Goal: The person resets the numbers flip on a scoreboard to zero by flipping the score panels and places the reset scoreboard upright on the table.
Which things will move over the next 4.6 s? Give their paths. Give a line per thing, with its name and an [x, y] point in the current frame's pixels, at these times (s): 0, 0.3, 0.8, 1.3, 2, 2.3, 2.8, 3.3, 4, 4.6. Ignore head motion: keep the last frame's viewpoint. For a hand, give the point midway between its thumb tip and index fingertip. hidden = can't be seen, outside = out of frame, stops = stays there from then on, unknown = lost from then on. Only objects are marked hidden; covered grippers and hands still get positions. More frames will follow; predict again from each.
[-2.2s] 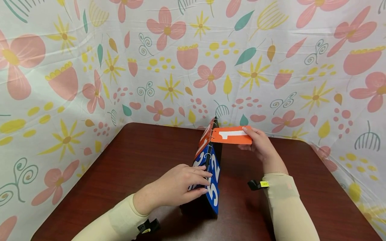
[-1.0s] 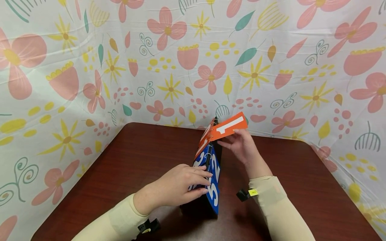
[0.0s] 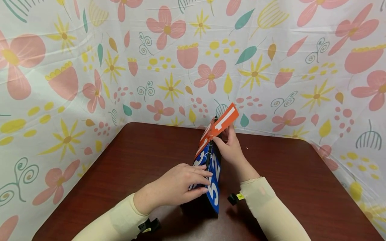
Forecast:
orange 1/0 score card: [224, 120] [219, 118] [198, 121] [196, 137] [203, 143] stops
blue 2/1 score card: [215, 166] [215, 166] [215, 166] [215, 166] [215, 166] [215, 166] [215, 164] [223, 163] [225, 160] [232, 151]
right hand: [225, 126] [222, 125] [213, 132] [212, 136] [230, 134] [228, 156] [223, 162] [229, 163] [234, 156] [247, 142]

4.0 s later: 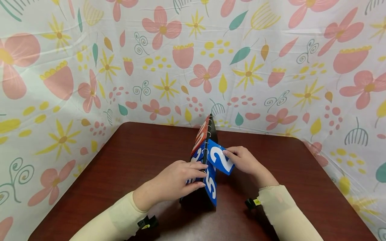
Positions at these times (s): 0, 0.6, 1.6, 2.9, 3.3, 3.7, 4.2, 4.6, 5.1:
blue 2/1 score card: [220, 157] [227, 149] [196, 129] [196, 156] stops
blue 1/0 score card: hidden [224, 166] hidden [211, 161] [213, 162] [219, 163] [226, 146] [223, 140] [205, 141]
left hand: [213, 182] [212, 188] stops
right hand: [229, 154] [242, 139] [212, 148] [219, 153] [221, 161] [230, 162] [242, 133] [241, 128] [216, 140]

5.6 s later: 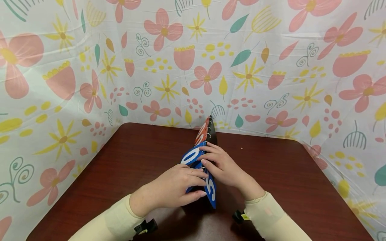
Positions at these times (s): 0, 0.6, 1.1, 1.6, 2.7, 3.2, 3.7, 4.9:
blue 1/0 score card: [192, 156] [193, 165] stops
left hand: [213, 190] [208, 149] [209, 147] [209, 152] unknown
right hand: [206, 162] [207, 163] [216, 184] [213, 183] [221, 178] [218, 181] [218, 180] [222, 186]

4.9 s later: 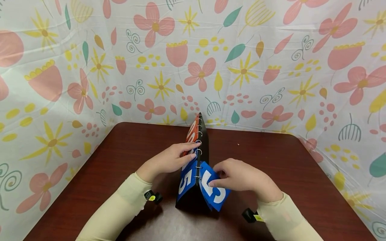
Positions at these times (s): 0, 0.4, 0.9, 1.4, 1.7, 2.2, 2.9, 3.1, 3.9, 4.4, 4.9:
blue 5/4 score card: [214, 186] [222, 180] [224, 178] [220, 166] [217, 162] [212, 170] [206, 167] [207, 165] [204, 164] [205, 164] [204, 170]
right hand: [219, 184] [227, 176] [238, 171] [240, 153] [232, 150] [213, 159] [203, 166] [205, 164] [209, 157] [210, 155] [203, 172]

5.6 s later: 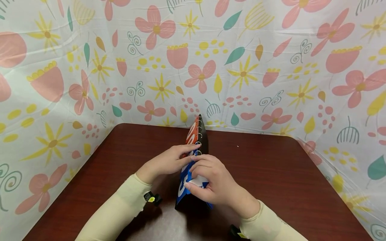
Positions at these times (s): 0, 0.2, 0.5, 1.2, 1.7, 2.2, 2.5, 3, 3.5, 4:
blue 5/4 score card: [197, 181] [194, 181] [190, 181] [182, 179] [180, 182] [179, 187] [176, 190] [174, 186] [174, 183] [184, 189]
right hand: [196, 183] [194, 184] [188, 187] [188, 184] [184, 185] [183, 190] [182, 193] [182, 188] [195, 183] [195, 189]

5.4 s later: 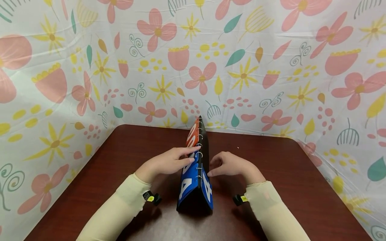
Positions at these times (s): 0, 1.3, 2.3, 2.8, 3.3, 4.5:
blue 4 score card: [207, 188] [206, 189] [204, 188] [205, 188] [205, 188] [217, 186]
right hand: [215, 170] [214, 181] [214, 182] [214, 174] [214, 181] [222, 178]

